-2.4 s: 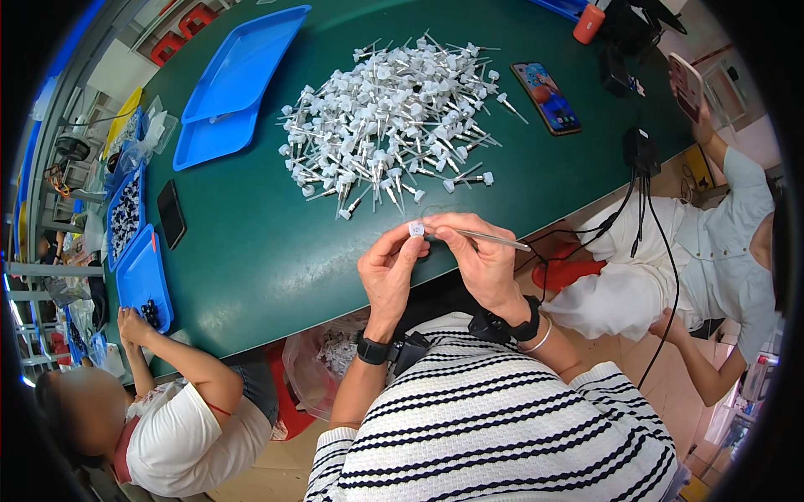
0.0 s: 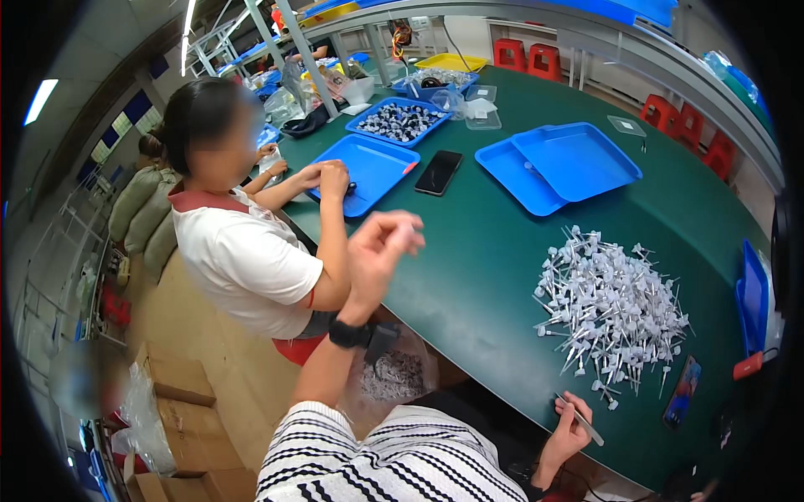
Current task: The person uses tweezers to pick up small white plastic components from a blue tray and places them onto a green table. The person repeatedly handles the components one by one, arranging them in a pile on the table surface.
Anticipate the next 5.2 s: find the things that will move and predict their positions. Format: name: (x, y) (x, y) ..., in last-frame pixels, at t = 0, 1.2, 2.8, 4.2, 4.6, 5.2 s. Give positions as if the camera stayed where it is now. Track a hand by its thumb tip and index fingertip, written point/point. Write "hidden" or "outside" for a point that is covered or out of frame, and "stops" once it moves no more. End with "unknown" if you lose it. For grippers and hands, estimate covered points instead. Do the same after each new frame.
white plastic component with metal stem: hidden (543, 331) (562, 386) stops
left hand: (404, 233)/(410, 227) (543, 336)/(545, 329) (555, 390)/(566, 379) stops

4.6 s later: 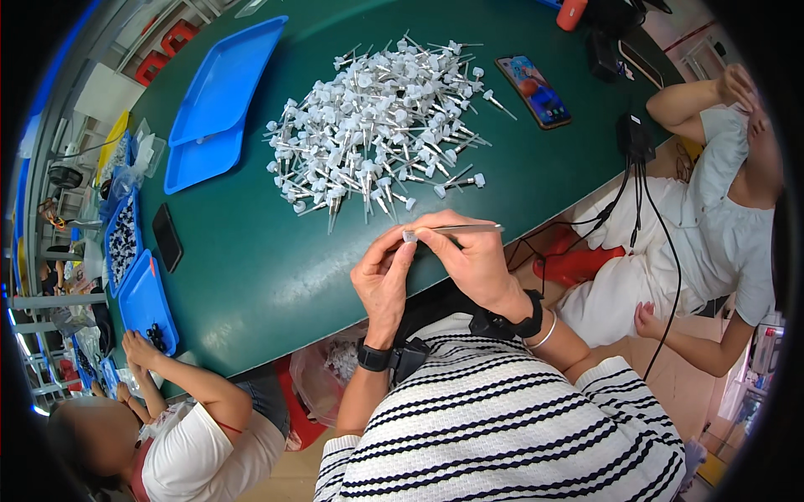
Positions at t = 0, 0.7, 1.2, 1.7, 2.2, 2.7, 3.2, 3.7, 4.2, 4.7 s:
metal tweezers: (459, 228) (467, 231) (467, 231) (470, 231) (455, 229) (461, 228) (455, 227) (457, 221) (478, 229) (496, 219)
white plastic component with metal stem: (408, 235) (411, 235) (410, 236) (409, 236) (408, 236) (406, 235) (402, 236) (394, 234) (384, 235) hidden
left hand: (409, 246)/(403, 229) (413, 246)/(403, 229) (411, 246)/(403, 230) (409, 245)/(402, 229) (408, 247)/(401, 230) (406, 245)/(392, 227) (400, 244)/(392, 230) (393, 242)/(385, 220) (383, 243)/(381, 225) (337, 292)/(336, 277)
right hand: (424, 231)/(421, 230) (429, 229)/(424, 225) (430, 228)/(425, 225) (432, 229)/(427, 226) (424, 232)/(419, 228) (425, 228)/(422, 227) (420, 229)/(419, 227) (422, 227)/(422, 225) (444, 235)/(440, 232) (468, 221)/(460, 219)

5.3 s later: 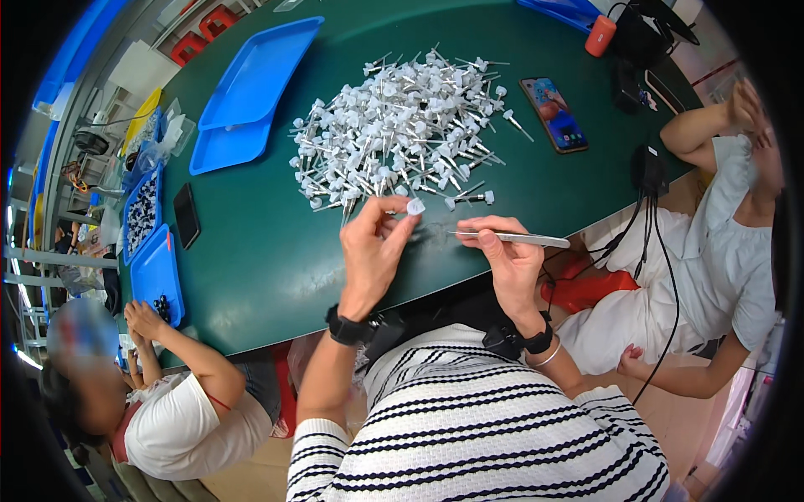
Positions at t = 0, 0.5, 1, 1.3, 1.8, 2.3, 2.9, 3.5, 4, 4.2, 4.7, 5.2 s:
metal tweezers: (514, 237) (466, 241) (458, 240) (456, 245) (458, 242) (458, 240) (452, 237) (457, 240) (455, 239) (456, 238) (455, 236) (448, 232)
white plastic component with metal stem: (415, 207) (405, 233) (403, 236) stops
left hand: (409, 215)/(403, 211) (405, 242)/(403, 222) (404, 246)/(402, 231) stops
right hand: (483, 233)/(475, 220) (434, 240)/(423, 228) (422, 237)/(415, 230) (417, 239)/(410, 232) (422, 237)/(412, 228) (422, 235)/(412, 231) (417, 236)/(413, 233) (417, 237)/(412, 233) (418, 234)/(412, 231) (420, 233)/(413, 230) stops

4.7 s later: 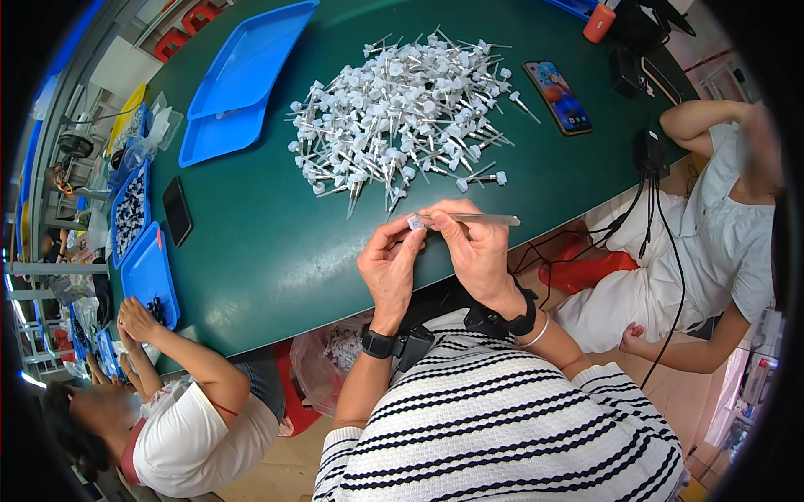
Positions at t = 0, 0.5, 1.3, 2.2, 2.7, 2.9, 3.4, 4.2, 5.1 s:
metal tweezers: (471, 218) (464, 215) (464, 209) (477, 210) (469, 224) (466, 230) (459, 237) (460, 240) (447, 240)
white plastic component with metal stem: (416, 222) (415, 225) (412, 224) (400, 223) (384, 247) (394, 243) stops
left hand: (418, 231)/(411, 216) (417, 230)/(411, 218) (413, 232)/(403, 218) (400, 230)/(398, 212) (387, 254)/(378, 236) (397, 252)/(388, 234) (397, 249)/(389, 233) stops
right hand: (437, 214)/(432, 211) (433, 215)/(432, 218) (428, 213)/(432, 218) (442, 211)/(440, 211) (431, 231)/(419, 225) (426, 235)/(414, 231) (418, 238)/(411, 233) (420, 240)/(413, 232) (416, 245)/(410, 237)

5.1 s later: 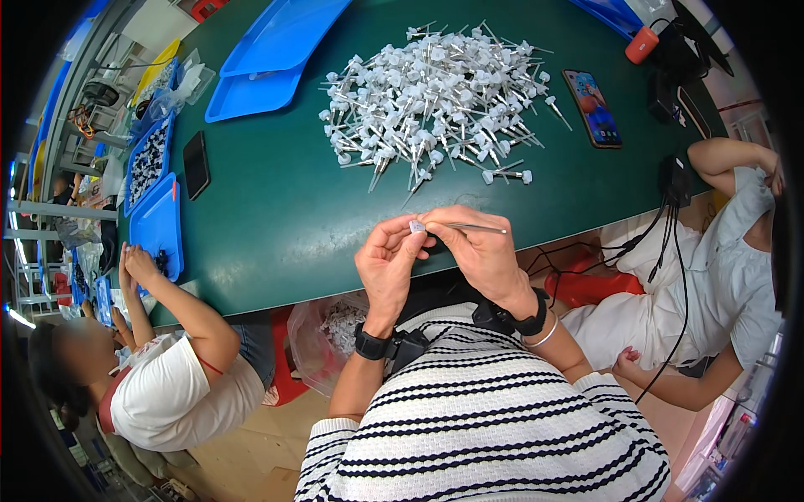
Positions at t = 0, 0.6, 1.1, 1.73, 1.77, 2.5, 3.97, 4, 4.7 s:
metal tweezers: (466, 227) (503, 220) (512, 219) (524, 219) (520, 217) hidden (492, 211) stops
white plastic component with metal stem: (416, 226) (406, 220) (333, 320) hidden hidden hidden hidden hidden hidden
left hand: (419, 234)/(414, 216) (408, 222)/(404, 206) (340, 323)/(333, 313) (447, 174)/(445, 156) (447, 173)/(445, 156) (428, 148)/(428, 128) (426, 218)/(416, 200) stops
right hand: (435, 227)/(430, 218) (465, 216)/(462, 208) (483, 215)/(476, 207) (493, 205)/(486, 200) (496, 208)/(490, 202) (510, 227)/(506, 219) (453, 208)/(444, 196) stops

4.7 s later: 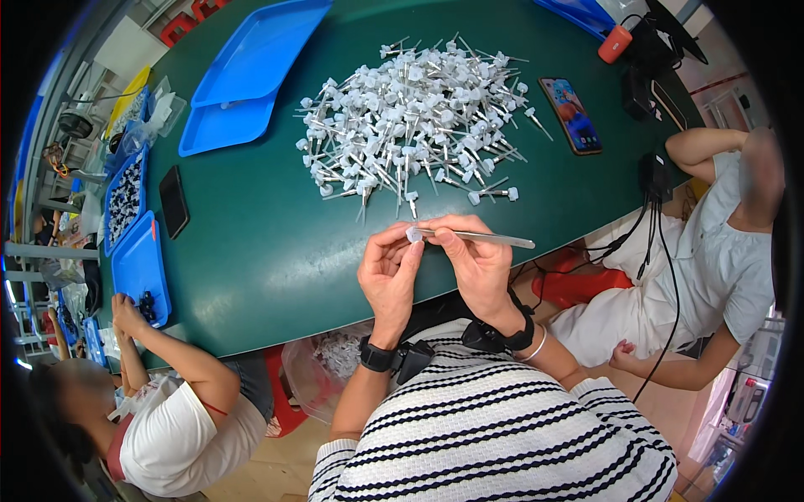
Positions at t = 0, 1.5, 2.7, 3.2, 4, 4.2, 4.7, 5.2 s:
metal tweezers: (480, 237) (450, 238) (475, 232) (474, 230) (475, 226) (474, 227) (469, 226) (466, 221)
right hand: (442, 232)/(431, 226) (421, 238)/(421, 232) (441, 226)/(429, 225) (440, 225)/(429, 224) (440, 222)/(431, 218) (441, 222)/(430, 220) (432, 223)/(425, 223) (428, 224)/(425, 222)

